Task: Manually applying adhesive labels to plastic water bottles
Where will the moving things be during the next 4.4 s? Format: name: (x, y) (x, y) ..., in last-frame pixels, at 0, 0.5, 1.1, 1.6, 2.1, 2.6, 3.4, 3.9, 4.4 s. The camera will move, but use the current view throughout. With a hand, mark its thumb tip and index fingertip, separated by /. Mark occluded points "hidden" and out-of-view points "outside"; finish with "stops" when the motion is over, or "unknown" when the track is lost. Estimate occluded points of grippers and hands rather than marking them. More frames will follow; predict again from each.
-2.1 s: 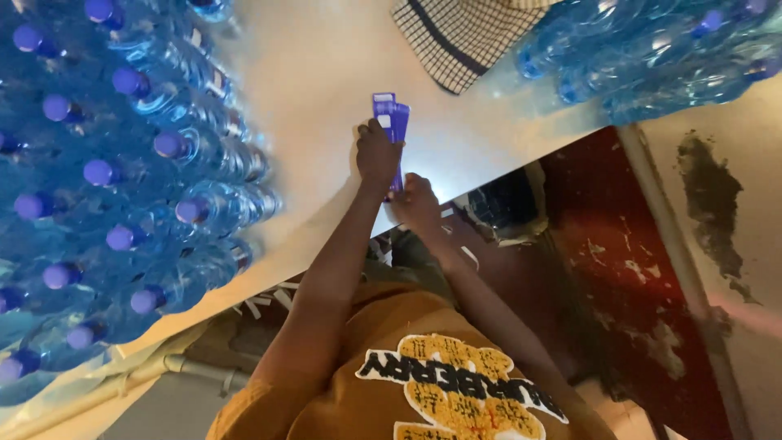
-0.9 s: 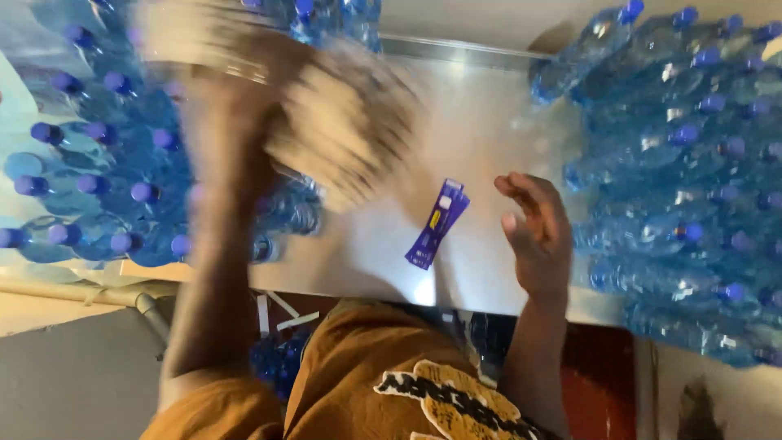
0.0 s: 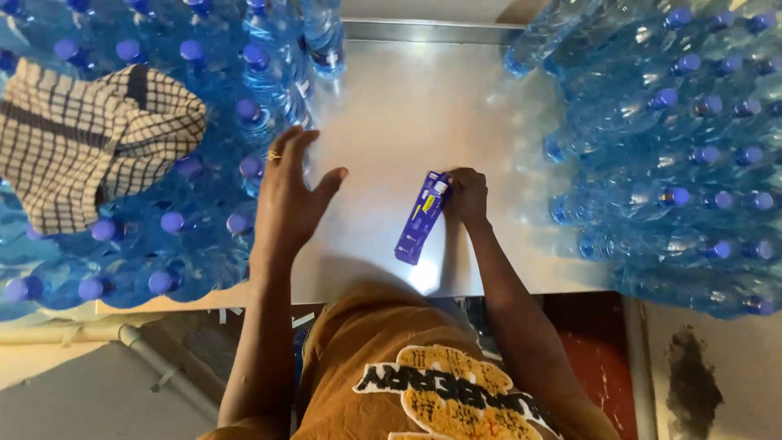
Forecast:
purple adhesive label: (424, 214) (458, 224) (518, 247) (478, 180) (526, 277) outside (496, 235) (498, 248) (490, 249)
blue-capped plastic water bottle: hidden hidden (603, 123) (603, 123) (603, 123) (603, 123) (500, 227) (515, 218) (509, 218)
white backing paper strip: hidden hidden hidden hidden hidden (437, 273) (424, 287) stops
left hand: (346, 176)/(317, 136) (485, 198)/(492, 198) (523, 236)/(524, 237) (479, 155)/(480, 155) (551, 272)/(546, 260) (503, 280)/(505, 256) (503, 251)/(502, 235) (498, 231)/(486, 233) (496, 227)/(480, 222)
right hand: (448, 179)/(446, 176) (502, 213)/(499, 199) (536, 248)/(534, 238) (488, 310)/(496, 300) (540, 272)/(539, 267) outside (522, 248)/(535, 240) (517, 261)/(531, 256) (511, 263)/(521, 259)

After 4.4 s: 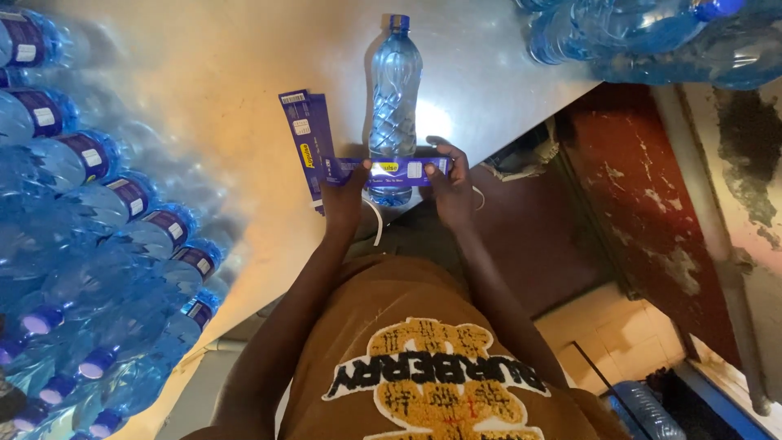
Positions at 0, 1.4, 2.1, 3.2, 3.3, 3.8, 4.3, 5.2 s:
stack of purple labels: (308, 144) (308, 144) (308, 144) (308, 144) (315, 150) (320, 156) stops
purple adhesive label: (389, 171) (362, 177) (246, 208) hidden hidden hidden hidden hidden
purple adhesive label: hidden hidden hidden hidden (306, 149) (278, 177) (321, 166) (286, 134)
blue-capped plastic water bottle: (393, 112) (368, 124) (213, 134) outside stops
left hand: (370, 154)/(352, 153) (337, 150)/(345, 152) (224, 182)/(255, 173) (242, 184)/(254, 182) (252, 183)/(262, 181) (227, 130)/(243, 120) (314, 156)/(318, 149) (264, 121)/(245, 100)
right hand: (428, 163)/(441, 147) (410, 74)/(344, 82) (202, 136)/(198, 82) (214, 94)/(197, 81) (277, 106)/(282, 84) (297, 126)/(283, 117) (351, 155)/(343, 147) (393, 206)/(400, 180)

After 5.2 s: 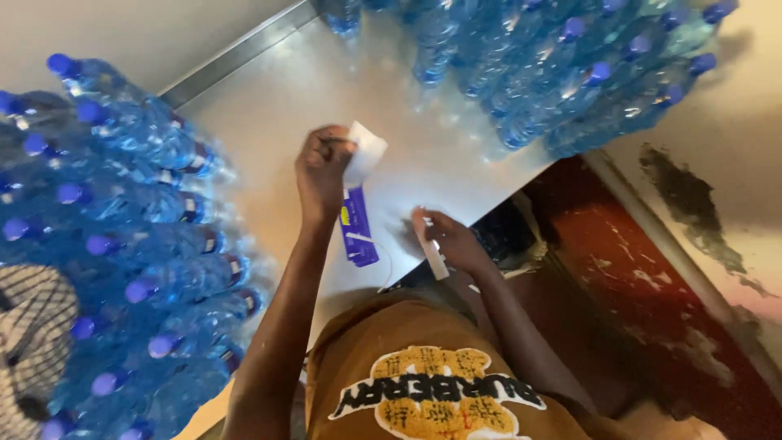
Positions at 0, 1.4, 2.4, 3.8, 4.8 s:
purple adhesive label: (362, 153) (462, 177) (400, 196) (379, 203) (375, 189)
blue-capped plastic water bottle: (437, 39) (431, 49) (401, 148) (379, 162) (378, 138)
white backing paper strip: (430, 247) hidden (400, 227) stops
left hand: (350, 143)/(340, 130) (446, 76)/(420, 51) (385, 190)/(370, 187) (360, 189)/(364, 197) (355, 194)/(340, 175)
right hand: (426, 228)/(428, 218) (518, 170)/(523, 158) (422, 187)/(432, 174) (392, 204)/(393, 186) (409, 120)/(355, 122)

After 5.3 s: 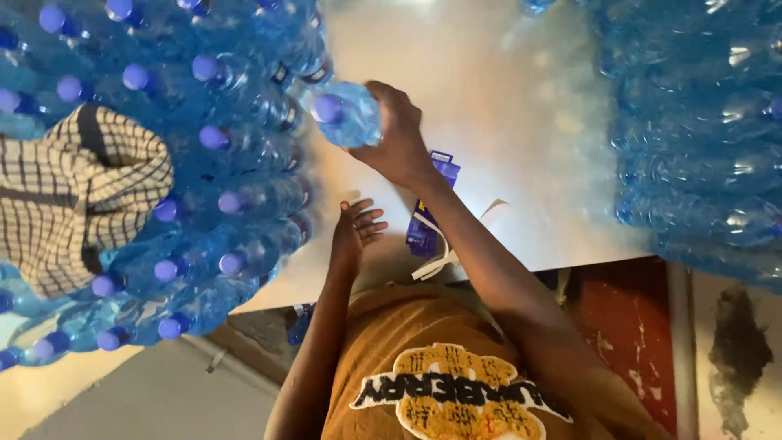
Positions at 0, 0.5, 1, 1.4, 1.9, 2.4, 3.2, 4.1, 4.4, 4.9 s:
purple adhesive label: hidden hidden (426, 203) (441, 200) (500, 201) (492, 241) (425, 164) (528, 231) outside outside
blue-capped plastic water bottle: (345, 114) (297, 77) (305, 87) (305, 87) (305, 87) (305, 87) (305, 87) (305, 87) (305, 87) hidden
blue-capped plastic water bottle: hidden hidden hidden hidden hidden hidden hidden hidden (732, 145) (750, 132)
left hand: (346, 204)/(372, 203) (347, 213)/(350, 212) (376, 204)/(374, 201) (445, 158)/(453, 155) (500, 188)/(504, 197) (508, 217)/(508, 220) (385, 143)/(393, 150) (491, 192)/(500, 201) (488, 207)/(486, 219) (694, 158)/(687, 99)
right hand: (344, 148)/(368, 87) (291, 111)/(311, 59) (435, 169)/(441, 159) (471, 176)/(459, 170) (530, 195)/(525, 190) (523, 212)/(520, 209) (506, 241)/(516, 229) (556, 241)/(560, 229) outside outside

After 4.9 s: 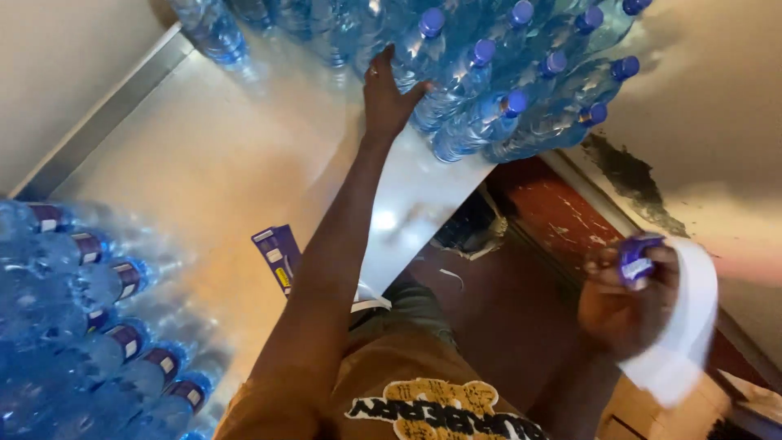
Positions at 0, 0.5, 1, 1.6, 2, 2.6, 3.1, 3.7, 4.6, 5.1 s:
purple adhesive label: (684, 306) (385, 193) (348, 232) (366, 255) (365, 256) (362, 256) (344, 255) (356, 254) (286, 301) hidden
blue-capped plastic water bottle: (413, 61) (334, 137) (364, 204) (379, 206) (377, 205) (369, 208) (348, 214) (363, 209) (268, 226) (119, 324)
left hand: (432, 86)/(390, 46) (365, 188)/(355, 174) (367, 240)/(344, 233) (357, 252)/(337, 244) (358, 249)/(338, 243) (343, 245)/(338, 250) (326, 250)/(331, 251) (339, 236)/(337, 246) (231, 295)/(285, 268) (123, 371)/(140, 336)
right hand: (653, 292)/(660, 254) (449, 215)/(465, 201) (382, 231)/(391, 212) (400, 252)/(408, 241) (400, 250)/(409, 240) (384, 248)/(392, 239) (353, 266)/(356, 228) (385, 189)/(338, 197) (259, 273)/(247, 216) (114, 357)/(96, 307)

